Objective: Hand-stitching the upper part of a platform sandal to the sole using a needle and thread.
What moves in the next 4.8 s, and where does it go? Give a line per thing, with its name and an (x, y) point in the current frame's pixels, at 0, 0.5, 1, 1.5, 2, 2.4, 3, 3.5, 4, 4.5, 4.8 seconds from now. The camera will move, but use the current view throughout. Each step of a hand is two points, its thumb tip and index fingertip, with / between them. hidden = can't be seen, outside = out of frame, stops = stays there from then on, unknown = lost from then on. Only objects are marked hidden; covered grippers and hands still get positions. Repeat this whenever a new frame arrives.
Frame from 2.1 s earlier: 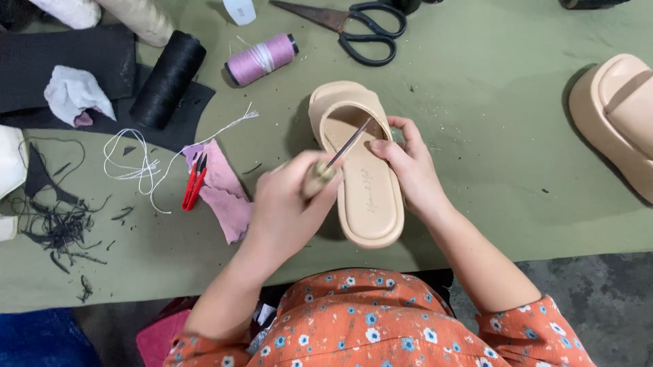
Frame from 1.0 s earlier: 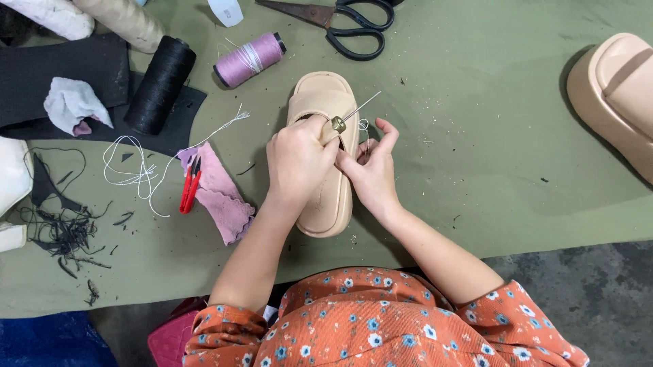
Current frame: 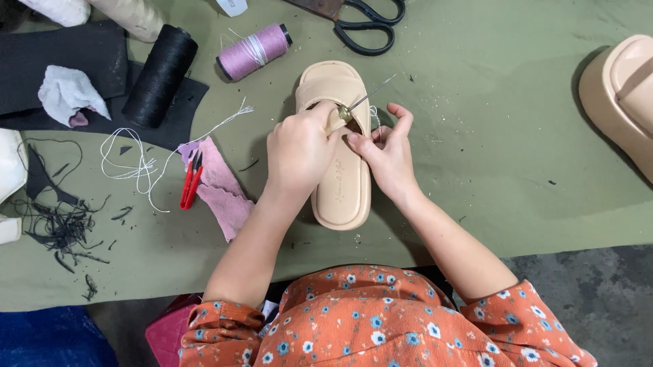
beige platform sandal: (336, 146) (338, 145) (338, 144) (329, 146) (327, 147) (328, 140) (335, 137) (332, 135) stops
wooden-handled stitching awl: (344, 113) (347, 114) (351, 116) (335, 126) (333, 130) (326, 117) (346, 117) (344, 108) stops
left hand: (327, 131)/(332, 123) (333, 132)/(335, 121) (338, 135)/(331, 127) (325, 143)/(318, 132) (327, 146)/(315, 138) (323, 134)/(315, 129) (340, 135)/(339, 120) (337, 126)/(335, 116) (331, 126)/(333, 109) (333, 125)/(330, 119) (329, 128)/(329, 117)
right hand: (353, 136)/(389, 110) (355, 134)/(391, 109) (353, 135)/(391, 109) (340, 146)/(389, 109) (340, 148)/(388, 111) (343, 138)/(389, 103) (353, 129)/(392, 105) stops

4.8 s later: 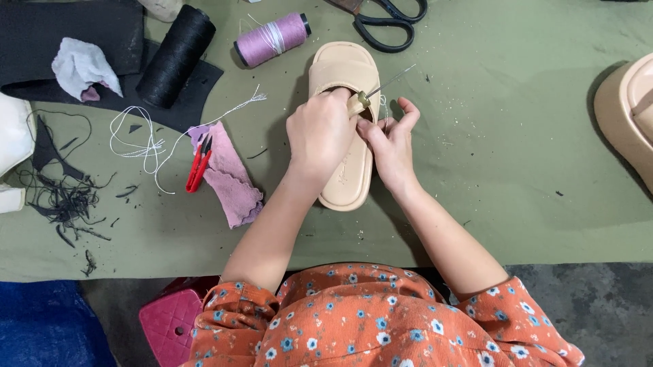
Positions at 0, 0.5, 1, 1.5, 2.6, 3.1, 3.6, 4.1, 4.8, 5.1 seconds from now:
wooden-handled stitching awl: (362, 99) (360, 102) (361, 96) (357, 98) (350, 99) (354, 103) (353, 104) (357, 111) (355, 105) (350, 109)
left hand: (344, 121)/(344, 110) (343, 120)/(343, 110) (348, 116)/(339, 112) (347, 118)/(339, 117) (339, 116)/(339, 116) (334, 122)/(337, 118) (346, 120)/(345, 106) (353, 124)/(347, 117) (345, 120)/(340, 118) (347, 124)/(337, 123)

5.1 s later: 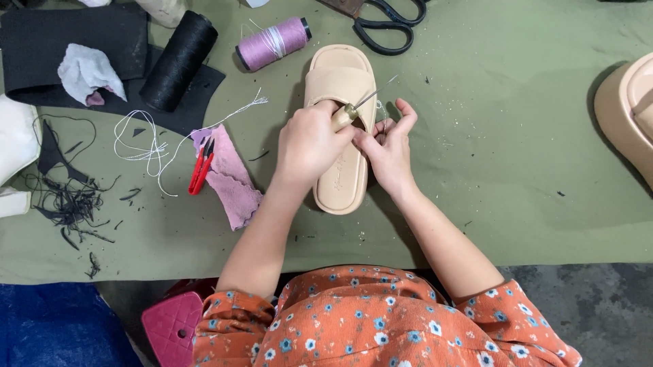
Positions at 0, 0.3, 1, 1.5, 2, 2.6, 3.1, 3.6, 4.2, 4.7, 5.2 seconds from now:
beige platform sandal: (340, 129) (338, 128) (341, 124) (352, 116) (352, 116) (344, 115) (347, 113) (332, 104) (311, 94) (316, 83) (316, 82)
wooden-handled stitching awl: (349, 111) (320, 108) (284, 103) (282, 69) (243, 69) (209, 77) (209, 78) (222, 86) (207, 120) (297, 122) (299, 126)
white stitching thread: (380, 106) (350, 122) (338, 114) (397, 97) (393, 93) (392, 97) (390, 106) (282, 111) (257, 98) (343, 92) (342, 90)
left hand: (347, 126)/(337, 126) (330, 131)/(334, 127) (312, 118)/(315, 123) (315, 86)/(318, 94) (278, 81)/(278, 92) (243, 86)/(244, 94) (235, 85)/(236, 92) (250, 89)/(248, 95) (232, 118)/(217, 106) (297, 137)/(304, 104) (299, 148)/(308, 109)
right hand: (359, 130)/(399, 105) (358, 129)/(397, 104) (371, 143)/(390, 96) (415, 94)/(409, 106) (475, 67)/(465, 78) (483, 65)/(473, 77) (490, 69)/(480, 88) (339, 112)/(372, 40) (328, 108)/(351, 54) (332, 105)/(354, 60) (332, 105)/(354, 60)

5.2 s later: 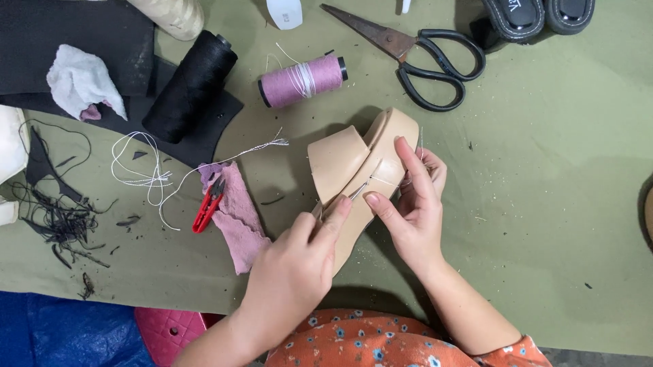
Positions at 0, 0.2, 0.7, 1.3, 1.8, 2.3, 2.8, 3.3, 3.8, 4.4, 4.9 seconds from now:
beige platform sandal: (359, 189) (358, 189) (360, 197) (364, 200) (362, 206) (377, 214) (393, 218) (394, 236) (388, 232) (415, 235) (431, 235)
wooden-handled stitching awl: (329, 216) (331, 219) (325, 219) (330, 231) (317, 244) (313, 206) (319, 220) (345, 208) (345, 208) (361, 215) (382, 223)
white stitching thread: (383, 179) (382, 179) (383, 182) (388, 183) (392, 188) (439, 211) (451, 223) (449, 221) (447, 216) (465, 216) (474, 214)
left hand: (325, 239)/(342, 200) (320, 250)/(346, 202) (329, 237)/(344, 205) (327, 249)/(343, 213) (328, 259)/(310, 206) (333, 207)/(336, 185) (337, 234)/(333, 239) (367, 224)/(365, 232) (371, 225)/(371, 234) (390, 229)/(385, 235) (415, 235)/(408, 240)
right hand: (369, 196)/(401, 144) (366, 196)/(399, 143) (369, 197)/(402, 145) (374, 199)/(407, 147) (378, 205)/(410, 151) (417, 221)/(450, 167) (439, 220)/(462, 181) (452, 210)/(458, 185) (452, 207)/(449, 189) (466, 208)/(457, 189) (479, 214)/(460, 189)

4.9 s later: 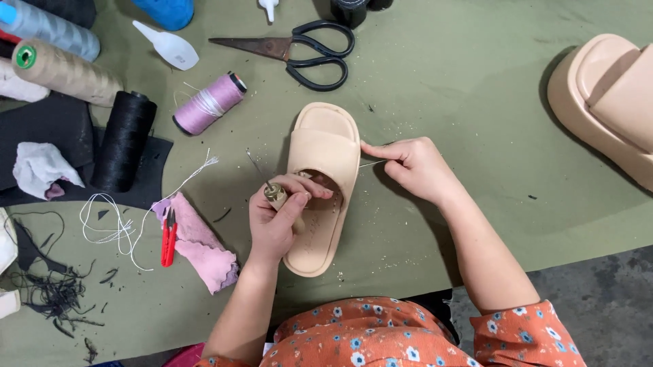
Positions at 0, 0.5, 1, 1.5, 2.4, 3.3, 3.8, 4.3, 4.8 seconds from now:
beige platform sandal: (319, 189) (323, 186) (328, 186) (330, 186) (286, 189) (275, 183) (273, 183) (270, 182) (275, 183)
wooden-handled stitching awl: (273, 192) (290, 190) (295, 189) (272, 192) (205, 188) (224, 179) stops
white stitching thread: (371, 163) (380, 158) (385, 171) (386, 158) (334, 148) (307, 139) (283, 144) hidden hidden
left hand: (306, 194)/(307, 201) (322, 193)/(321, 196) (323, 190)/(322, 193) (303, 191)/(301, 201) (213, 185)/(220, 194) (230, 175)/(238, 180) (231, 176)/(238, 183) stops
right hand: (394, 166)/(366, 149) (406, 156)/(385, 142) (419, 179)/(397, 171) (401, 156)/(399, 149) (343, 144)/(347, 148) (273, 156)/(300, 85) (266, 156)/(261, 97) (258, 163)/(253, 101) (278, 158)/(271, 104)

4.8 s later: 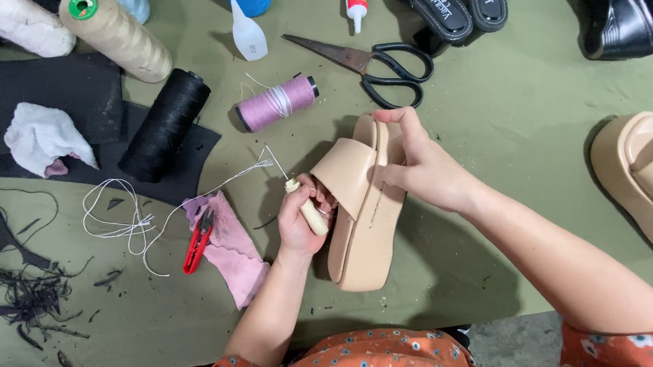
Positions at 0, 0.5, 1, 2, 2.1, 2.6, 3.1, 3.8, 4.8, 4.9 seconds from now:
white stitching thread: hidden hidden hidden (387, 167) (389, 163) (391, 161) (391, 172) (405, 170) (432, 168) (432, 168)
left hand: (307, 187)/(310, 196) (305, 185)/(310, 193) (302, 184)/(306, 193) (303, 185)/(308, 193) (302, 185)/(307, 192) (300, 186)/(304, 195) (303, 184)/(307, 194) (309, 183)/(313, 192) (305, 185)/(305, 174) (306, 188)/(305, 177)
right hand: (388, 177)/(378, 119) (388, 173)/(374, 117) (380, 172)/(368, 119) (361, 178)/(366, 112) (369, 179)/(366, 114) (413, 165)/(411, 176) (441, 145)/(433, 175) (457, 133)/(450, 163) (395, 216)/(436, 173) (341, 257)/(414, 175)

